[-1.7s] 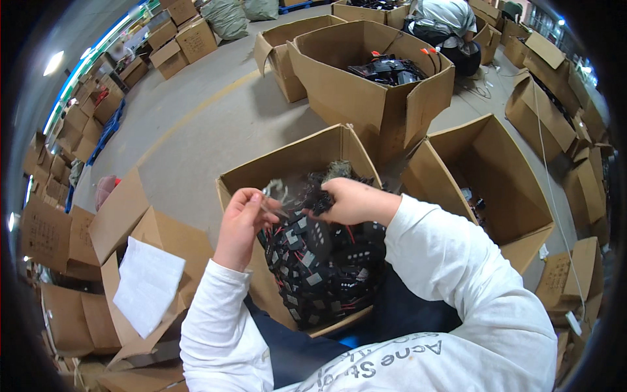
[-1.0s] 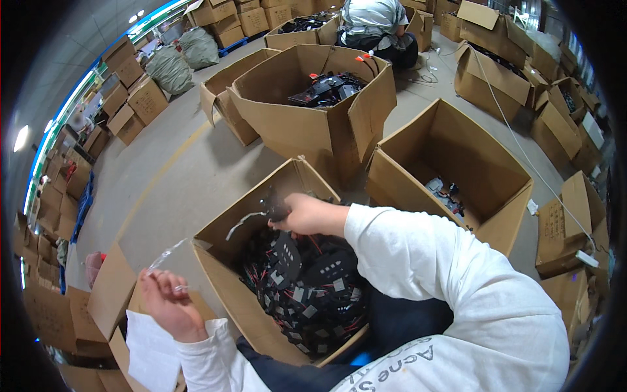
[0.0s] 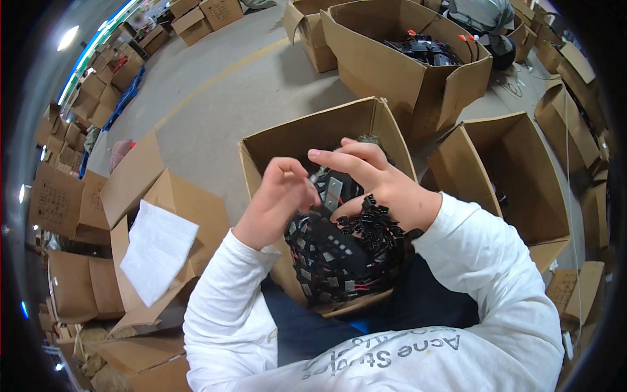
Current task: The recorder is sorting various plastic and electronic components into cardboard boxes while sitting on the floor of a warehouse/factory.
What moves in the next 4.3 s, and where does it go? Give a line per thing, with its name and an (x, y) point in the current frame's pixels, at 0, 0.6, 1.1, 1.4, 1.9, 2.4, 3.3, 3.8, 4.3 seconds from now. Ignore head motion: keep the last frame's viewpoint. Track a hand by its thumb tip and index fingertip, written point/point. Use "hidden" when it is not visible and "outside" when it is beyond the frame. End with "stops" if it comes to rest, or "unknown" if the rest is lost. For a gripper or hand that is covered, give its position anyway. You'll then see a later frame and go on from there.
bundle of black display panels with wires: (348, 225) (355, 175) (364, 166) (291, 223) (422, 89) (363, 223) (353, 218) (354, 181) (375, 282)
pale plastic tie string: (315, 181) (313, 182) (351, 175) (373, 232) hidden hidden (332, 195) (341, 178) hidden
left hand: (300, 185)/(304, 173) (293, 197)/(293, 196) (344, 220)/(335, 237) (407, 269)/(406, 279) (315, 186)/(314, 197) (341, 215)/(333, 202) (322, 207)/(315, 206) (333, 201)/(332, 229) (336, 226)/(340, 218)
right hand: (358, 228)/(354, 214) (347, 184)/(321, 169) (364, 136)/(373, 131) (311, 160)/(283, 168) (407, 87)/(402, 84) (337, 201)/(333, 199) (338, 179)/(331, 181) (344, 143)/(355, 143) (361, 254)/(352, 231)

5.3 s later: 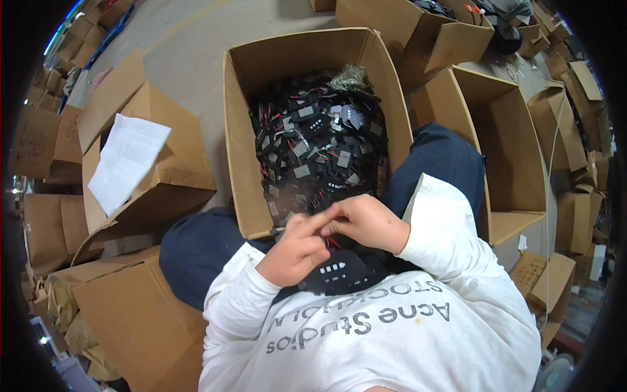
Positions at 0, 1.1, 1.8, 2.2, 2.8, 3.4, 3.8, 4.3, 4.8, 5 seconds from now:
pale plastic tie string: hidden (322, 220) (330, 227) (330, 226) (329, 225) (327, 225) (326, 225) (325, 228) (322, 226) (325, 238)
left hand: (328, 256)/(322, 253) (331, 247)/(332, 240) (327, 239)/(326, 233) (321, 225)/(328, 216) (304, 241)/(303, 240) (307, 241)/(307, 239) (307, 240)/(309, 238) (302, 240)/(299, 240) (314, 242)/(317, 239) (316, 235)/(324, 225)
right hand: (331, 231)/(334, 221) (337, 244)/(331, 237) (338, 237)/(343, 232) (344, 242)/(344, 235) (345, 219)/(358, 215) (341, 228)/(346, 226) (336, 228)/(347, 223) (338, 229)/(348, 229) (330, 241)/(325, 234) (330, 238)/(329, 233)

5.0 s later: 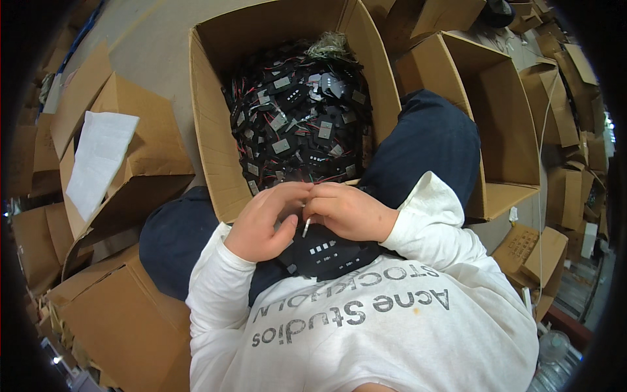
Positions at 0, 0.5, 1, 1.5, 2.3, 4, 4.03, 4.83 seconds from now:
bundle of black display panels with wires: (324, 247) (324, 245) (323, 248) (324, 245) (499, 59) hidden hidden hidden
pale plastic tie string: (306, 223) (309, 206) (311, 201) (313, 197) (515, 79) hidden hidden hidden
left hand: (296, 220)/(303, 209) (299, 218)/(301, 212) (300, 202)/(305, 194) (298, 209)/(301, 204) (263, 190)/(265, 177) (320, 59)/(317, 60) (326, 45)/(325, 45) (247, 112)/(231, 103)
right hand: (312, 222)/(311, 217) (319, 212)/(319, 210) (314, 213)/(316, 209) (321, 208)/(326, 203) (518, 92)/(523, 105) (356, 48)/(352, 49) (355, 47)/(352, 48) (343, 56)/(346, 56)

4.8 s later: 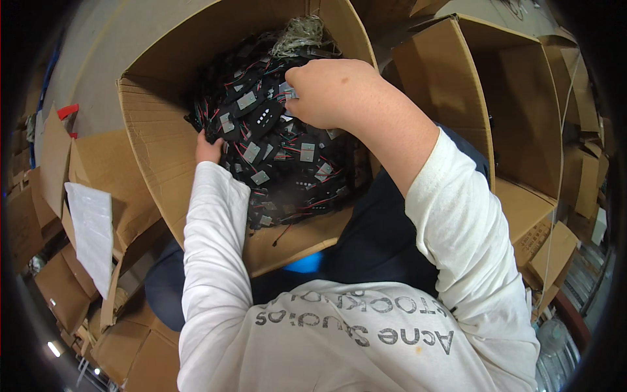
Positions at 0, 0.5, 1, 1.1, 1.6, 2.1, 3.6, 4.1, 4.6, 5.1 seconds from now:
small bunch of black wired display panels: hidden (214, 148) (256, 125) (253, 121) (218, 126) (267, 21) (224, 83) (224, 50) (252, 53) (232, 84)
single black wired display panel: hidden hidden hidden hidden hidden hidden hidden hidden (245, 164) (183, 128)
left hand: (220, 139)/(202, 130) (180, 148)/(178, 115) (233, 124)/(233, 109) (219, 114)/(221, 102) (170, 138)/(177, 120) (264, 153)/(245, 138) (206, 135)/(207, 111) (250, 160)/(243, 166) (238, 144)/(232, 145) (188, 133)/(183, 127)
right hand: (297, 104)/(306, 92) (219, 90)/(249, 98) (226, 18)/(230, 61) (232, 11)/(238, 48) (205, 57)/(216, 63) (236, 9)/(275, 59) (196, 124)/(229, 111) (191, 63)/(232, 77) (230, 69)/(256, 79) (230, 118)/(230, 90)

